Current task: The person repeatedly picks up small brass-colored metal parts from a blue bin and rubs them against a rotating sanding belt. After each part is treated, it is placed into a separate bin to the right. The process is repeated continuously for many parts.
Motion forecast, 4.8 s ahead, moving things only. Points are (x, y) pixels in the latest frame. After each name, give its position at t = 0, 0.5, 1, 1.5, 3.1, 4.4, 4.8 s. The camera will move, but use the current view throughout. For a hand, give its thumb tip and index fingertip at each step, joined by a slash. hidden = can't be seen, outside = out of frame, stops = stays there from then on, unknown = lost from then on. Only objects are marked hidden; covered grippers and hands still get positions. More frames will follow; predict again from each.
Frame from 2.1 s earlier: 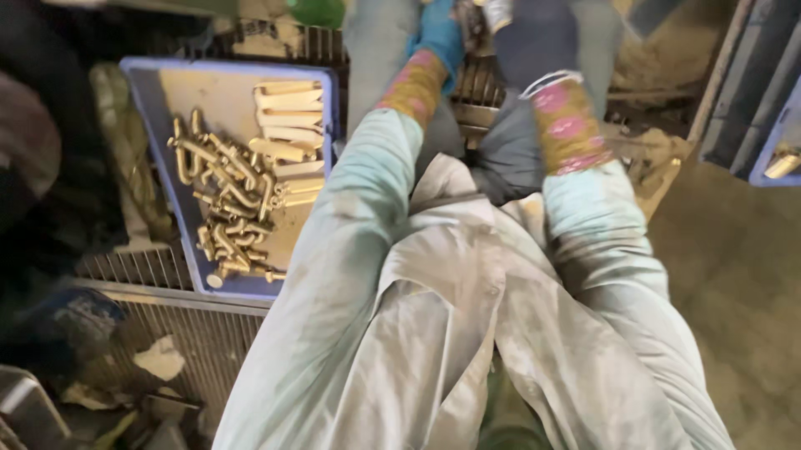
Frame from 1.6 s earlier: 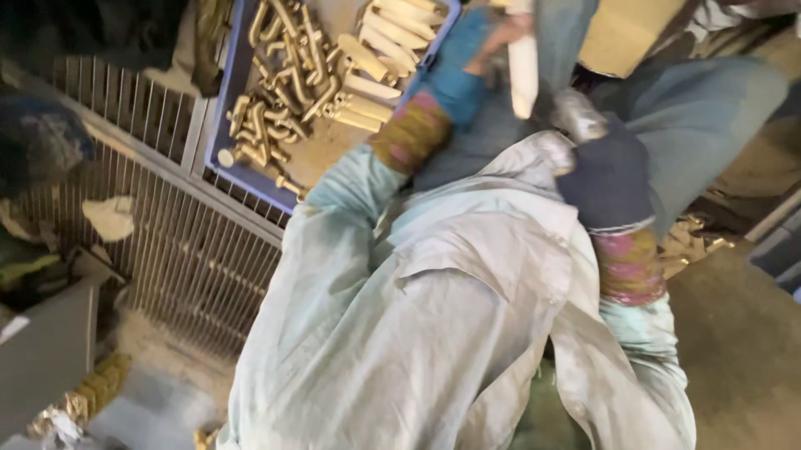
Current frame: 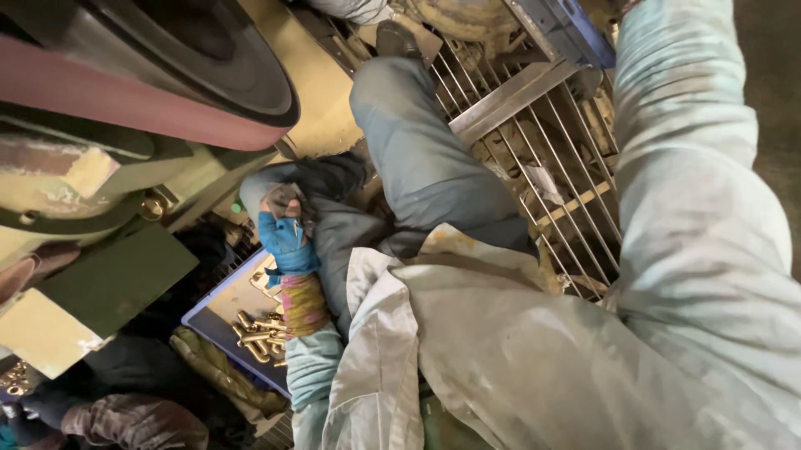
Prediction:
brass lever handle: hidden hidden (455, 87) (341, 225) (310, 127) (297, 126) (343, 217)
left hand: (292, 199)/(280, 189) (290, 198)/(278, 187) (291, 193)/(292, 177) (301, 232)/(293, 205) (273, 122)/(290, 120) (269, 123)/(284, 114) (285, 208)/(300, 180)

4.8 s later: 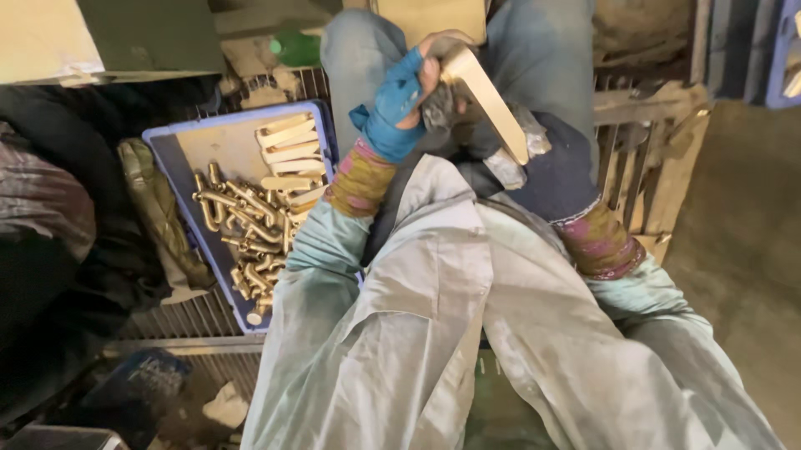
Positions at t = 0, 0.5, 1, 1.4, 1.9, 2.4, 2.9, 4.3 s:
brass lever handle: (486, 100) (487, 83) (457, 13) (458, 12) (448, 12) (447, 15) (494, 82) (453, 6)
right hand: (491, 152)/(504, 116) (487, 144)/(515, 96) (449, 42)/(473, 48) (443, 27)/(471, 33) (439, 21)/(465, 24) (464, 44)/(483, 37) (515, 129)/(524, 96) (456, 26)/(474, 17)

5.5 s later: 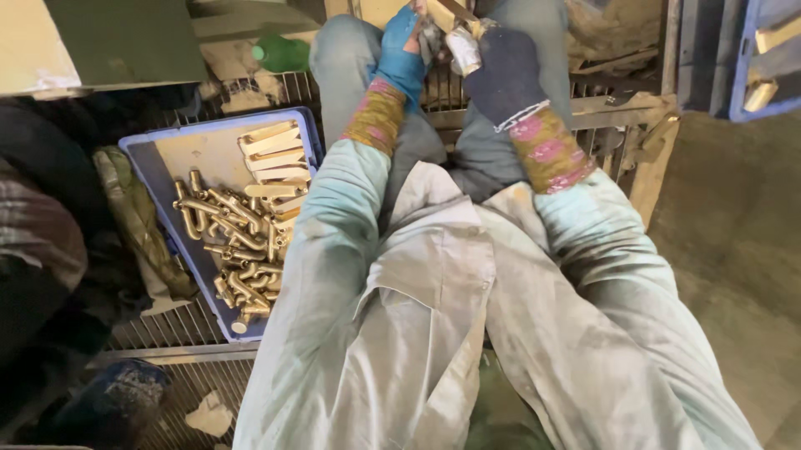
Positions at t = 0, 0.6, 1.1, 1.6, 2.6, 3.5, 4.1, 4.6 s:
brass lever handle: (451, 13) (484, 144) (464, 45) (457, 26) (443, 25) (458, 141) (306, 130) (286, 196)
left hand: (423, 6)/(433, 3) (441, 131)/(450, 83) unknown
right hand: (456, 54)/(469, 40) (519, 179)/(521, 144) (464, 80)/(482, 65) (449, 43)/(470, 44) (445, 48)/(465, 33) (474, 192)/(480, 174) (462, 156)/(459, 139) (453, 133)/(449, 118)

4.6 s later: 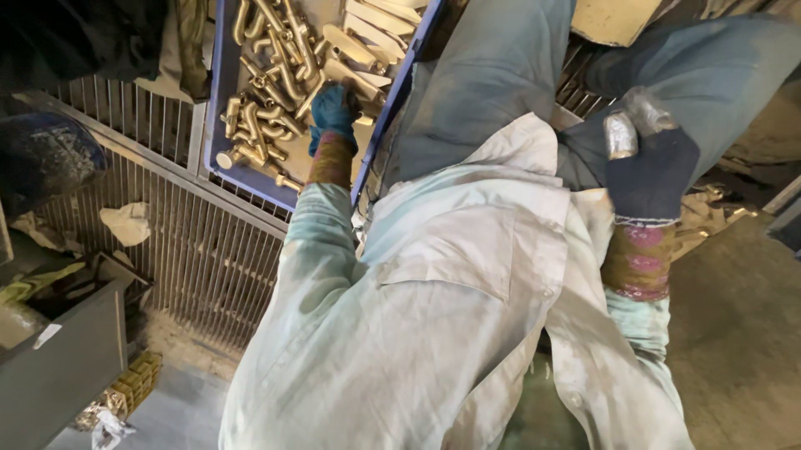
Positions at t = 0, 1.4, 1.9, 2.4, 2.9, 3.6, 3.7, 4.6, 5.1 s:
brass lever handle: (352, 79) hidden hidden (352, 106) stops
brass lever handle: hidden hidden (766, 178) (679, 174) (676, 146) (649, 39) (648, 33) (649, 15) (641, 9)
left hand: (358, 93)/(354, 85) (572, 58)/(580, 31) (621, 111)/(647, 78) (632, 156)/(669, 104) (629, 102)/(648, 76) outside outside outside outside

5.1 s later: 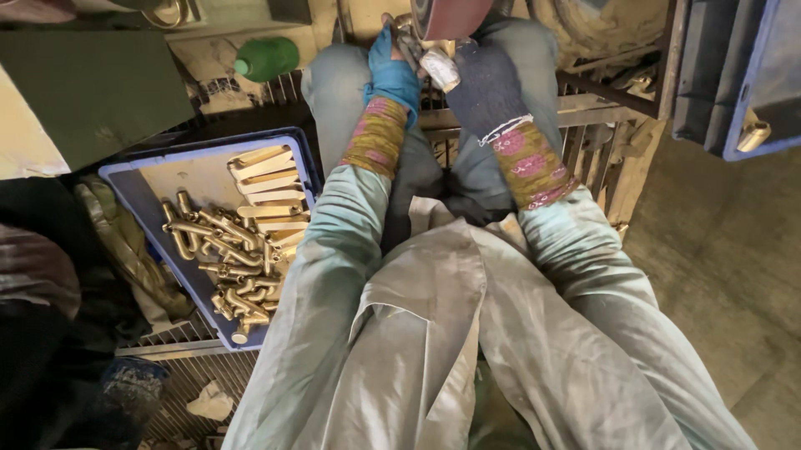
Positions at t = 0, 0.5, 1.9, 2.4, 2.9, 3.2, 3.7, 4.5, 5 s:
brass lever handle: (432, 40) (441, 42) (464, 129) (458, 103) (449, 31) (446, 23) (450, 31) (432, 27) (483, 187)
left hand: (381, 19)/(408, 42) (394, 16)/(416, 24) (414, 91)/(439, 78) (394, 103)/(422, 81) (416, 29)/(416, 6) (414, 5)/outside (414, 24)/(420, 9) (404, 14)/(422, 23) (432, 185)/(454, 128)
right hand: (432, 66)/(455, 53) (438, 73)/(450, 65) (473, 186)/(487, 174) (464, 155)/(480, 150) (454, 96)/(475, 92) (459, 90)/(474, 80) (449, 73)/(471, 74) (444, 50)/(464, 56) (508, 223)/(509, 186)

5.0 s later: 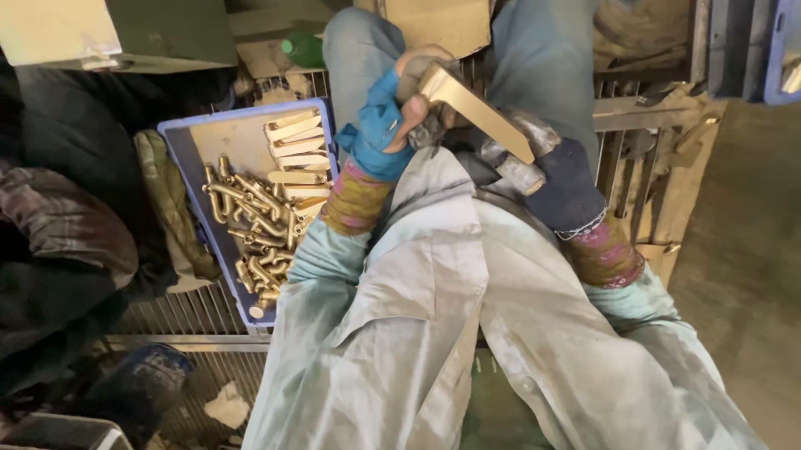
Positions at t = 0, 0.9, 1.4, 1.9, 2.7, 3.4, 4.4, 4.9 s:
brass lever handle: (477, 111) (482, 74) (471, 12) (463, 9) (447, 13) outside (473, 54) (451, 15)
left hand: (423, 97)/(448, 53) (443, 49)/(455, 28) (430, 3)/outside (427, 3)/(438, 9) (422, 10)/(432, 13) outside (434, 24)/(445, 20) (427, 3)/outside
right hand: (503, 153)/(504, 115) (495, 131)/(501, 111) (471, 41)/(485, 22) (458, 25)/(478, 19) (458, 23)/(474, 15) (457, 16)/(473, 9) (478, 108)/(481, 96) (439, 43)/(461, 40)

